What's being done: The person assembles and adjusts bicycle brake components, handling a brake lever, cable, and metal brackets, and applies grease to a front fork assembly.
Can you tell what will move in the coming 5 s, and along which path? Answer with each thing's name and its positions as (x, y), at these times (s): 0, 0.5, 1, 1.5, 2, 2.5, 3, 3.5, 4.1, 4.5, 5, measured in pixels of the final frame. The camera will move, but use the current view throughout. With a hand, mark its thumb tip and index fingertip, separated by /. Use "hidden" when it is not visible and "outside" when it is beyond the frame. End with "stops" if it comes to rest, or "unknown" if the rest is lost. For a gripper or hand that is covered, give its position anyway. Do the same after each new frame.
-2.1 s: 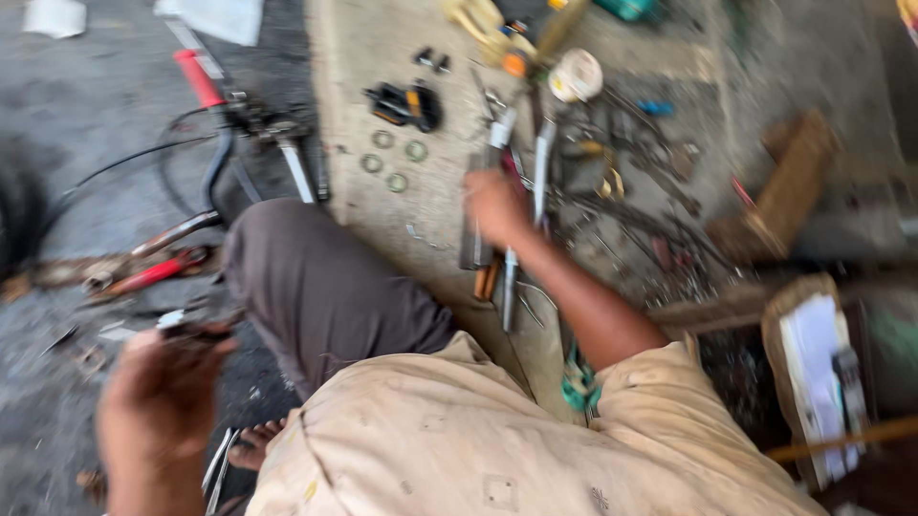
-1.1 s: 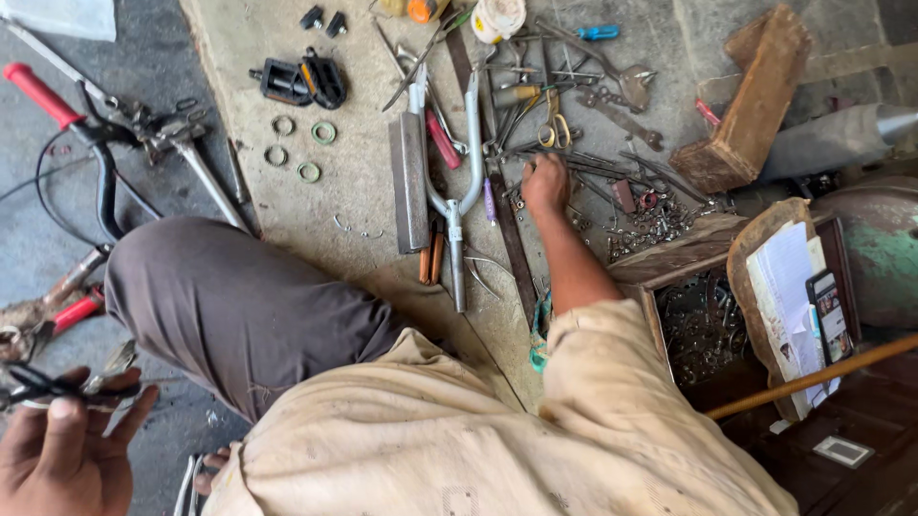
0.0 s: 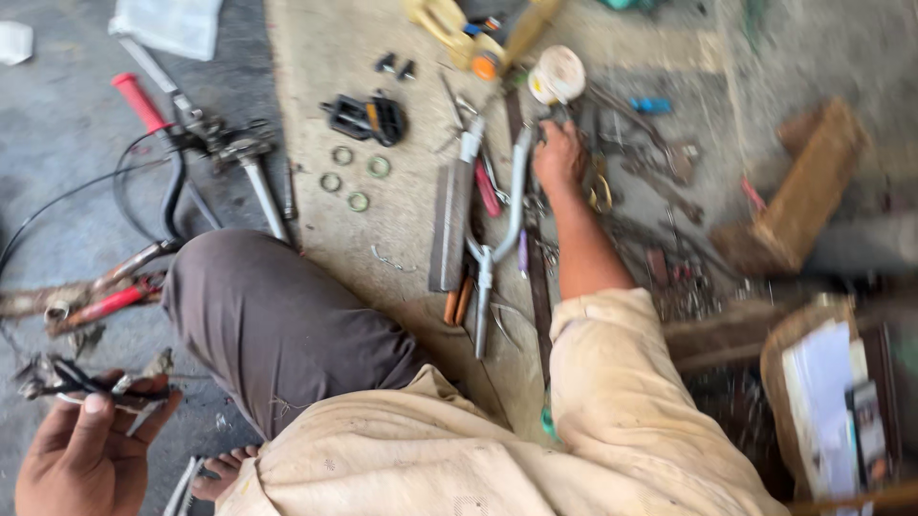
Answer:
black brake caliper: (93, 387) (31, 435) (15, 417) (53, 422) (83, 402) (77, 405) (58, 399) (36, 407) (63, 402) (82, 403) (59, 415)
small open-ended wrench: hidden (538, 50) (47, 424) (6, 398) (151, 320) (106, 364) (122, 351) (138, 337) (103, 317) (35, 417) (118, 362)
left hand: (99, 396)/(118, 387) outside/(36, 411) (14, 429)/(49, 410) (51, 434)/(78, 415) (74, 420)/(110, 400) (51, 422)/(88, 389) (70, 410)/(75, 386) (34, 414)/(57, 401) (90, 407)/(92, 393) (103, 408)/(109, 394) (85, 424)/(91, 394)
right hand: (546, 145)/(548, 125) (494, 53)/(493, 34) (85, 409)/(65, 402) outside (116, 305)/(138, 317) (118, 351)/(69, 355) (142, 374)/(82, 361) (131, 349)/(121, 346) (123, 319)/(121, 299) (37, 414)/(26, 422) (123, 376)/(129, 368)

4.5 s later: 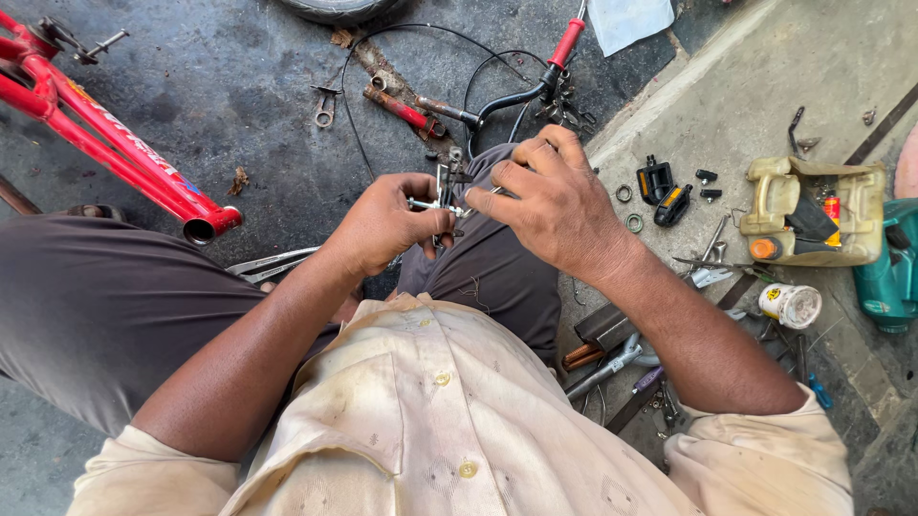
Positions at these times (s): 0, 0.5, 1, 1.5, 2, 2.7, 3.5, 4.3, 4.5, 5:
black brake caliper: (446, 204) (451, 200) (446, 182) (441, 182) (438, 177) (450, 175) (424, 137) (431, 183) (443, 216) (469, 178)
small open-ended wrench: (483, 199) (482, 207) (473, 226) (483, 202) (474, 207) (479, 177) (461, 197) (550, 148) (551, 154) (521, 197)
left hand: (454, 219)/(455, 213) (460, 220)/(467, 209) (451, 205)/(455, 192) (446, 207)/(442, 177) (449, 191)/(452, 176) (453, 209)/(461, 181) (435, 181)/(428, 152) (417, 200)/(435, 191) (419, 221)/(434, 228) (438, 174)/(452, 149)
right hand: (490, 200)/(474, 195) (478, 217)/(474, 214) (480, 206)/(463, 218) (484, 196)/(485, 179) (477, 185)/(469, 201) (484, 154)/(479, 177) (471, 224)/(470, 186) (559, 141)/(557, 161) (507, 184)/(503, 152) (495, 199)/(493, 171)

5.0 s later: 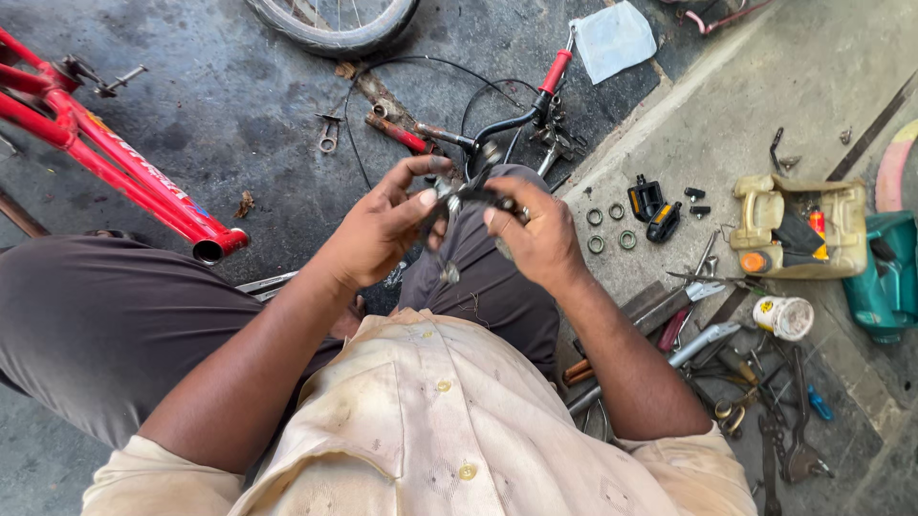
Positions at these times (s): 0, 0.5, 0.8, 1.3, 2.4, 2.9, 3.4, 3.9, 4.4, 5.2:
black brake caliper: (463, 198) (463, 184) (463, 183) (461, 186) (461, 216) (466, 199) (466, 225) (472, 248) (461, 297) (452, 297)
small open-ended wrench: (514, 215) (495, 209) (496, 208) (487, 207) (495, 233) (510, 226) (502, 259) hidden hidden hidden
left hand: (434, 195)/(447, 171) (427, 198)/(431, 161) (429, 197)/(430, 157) (433, 199)/(434, 177) (438, 231)/(463, 202) (443, 200)/(462, 200) (433, 201)/(446, 248) (439, 225)/(441, 265) (459, 304)/(452, 293) (453, 319)/(440, 297)
right hand: (489, 217)/(486, 191) (480, 203)/(485, 179) (481, 203)/(486, 180) (472, 208)/(469, 197) (478, 232)/(480, 210) (487, 225)/(485, 216) (504, 233)/(484, 244) (508, 259)/(488, 261) (461, 304)/(461, 301) (461, 296)/(462, 302)

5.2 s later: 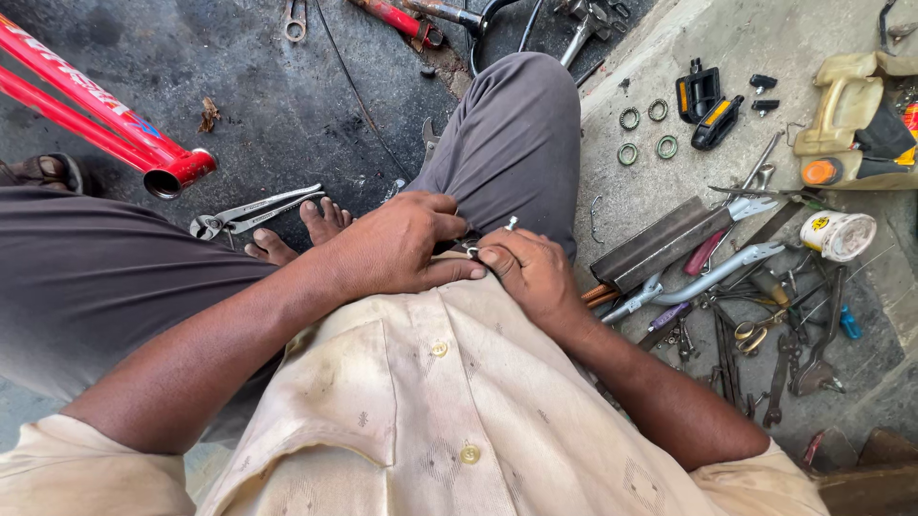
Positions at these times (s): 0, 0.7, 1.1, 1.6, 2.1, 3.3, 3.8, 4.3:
black brake caliper: (473, 247) (489, 234) (491, 231) (490, 229) (491, 226) (503, 131) (491, 131) (476, 114)
small open-ended wrench: hidden hidden hidden hidden hidden hidden (589, 248) (552, 246)
left hand: (474, 277)/(458, 246) (477, 252)/(475, 235) (474, 253)/(474, 239) (482, 267)/(472, 245) (484, 260)/(475, 222) (475, 183)/(501, 148) (471, 195)/(524, 133) (456, 169)/(507, 128)
right hand: (484, 247)/(485, 249) (500, 243)/(497, 227) (496, 243)/(496, 232) (494, 253)/(495, 237) (492, 252)/(494, 219) (523, 193)/(525, 161) (599, 157)/(577, 132) (544, 241)/(532, 213)

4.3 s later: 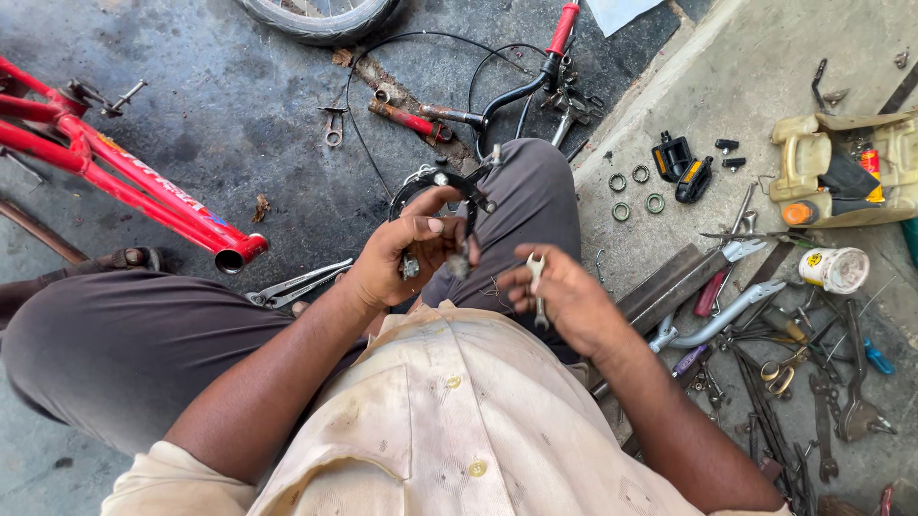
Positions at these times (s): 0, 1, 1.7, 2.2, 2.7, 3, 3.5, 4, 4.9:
black brake caliper: (445, 186) (452, 208) (459, 208) (449, 206) (455, 216) (461, 223) (462, 223) (460, 223) (480, 227)
small open-ended wrench: (538, 290) (488, 194) (507, 190) (532, 169) (506, 165) (511, 177) (505, 198) (502, 200) (528, 208)
left hand: (432, 226)/(474, 194) (457, 244)/(462, 197) (464, 250)/(486, 205) (454, 235)/(481, 205) (459, 246)/(490, 215) (464, 254)/(485, 229) (464, 258)/(480, 230) (462, 254)/(474, 219) (469, 257)/(489, 222)
right hand: (529, 285)/(516, 264) (496, 206)/(485, 188) (509, 191)/(504, 182) (538, 155)/(534, 145) (506, 165)/(509, 140) (498, 199)/(497, 181) (515, 189)/(512, 177) (523, 194)/(511, 182) (553, 194)/(549, 189)

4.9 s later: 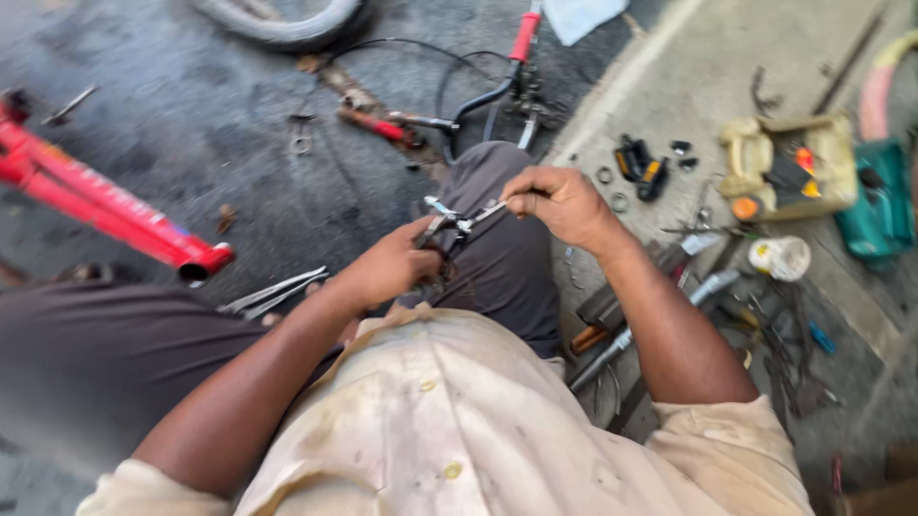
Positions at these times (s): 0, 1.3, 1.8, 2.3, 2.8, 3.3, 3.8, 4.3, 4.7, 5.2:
black brake caliper: (446, 229) (666, 123) (648, 126) stops
black handlebar with red grips: (452, 126) (452, 126) (452, 126) (452, 126) (452, 126) (400, 119) (390, 147) (360, 89) stops
silver brake caliper with cable: (531, 100) (531, 100) (534, 73) (546, 84) (543, 30) outside (544, 38) (526, 38) (457, 123) (463, 191)
left hand: (437, 261)/(454, 226) (572, 346)/(654, 309) (496, 305)/(539, 286) (338, 278)/(348, 259) (384, 223)/(379, 196) (404, 145)/(389, 127) (395, 163)/(389, 161) (357, 88)/(354, 83) (462, 189)/(472, 167) (453, 219)/(470, 208)
right hand: (513, 196)/(510, 191) (662, 131)/(671, 120) (523, 96)/(530, 88) (557, 111)/(556, 115) (569, 74)/(571, 73) (556, 59)/(561, 52) (569, 73)/(568, 84) (541, 131)/(540, 121) (447, 211)/(457, 183) (481, 249)/(496, 215)

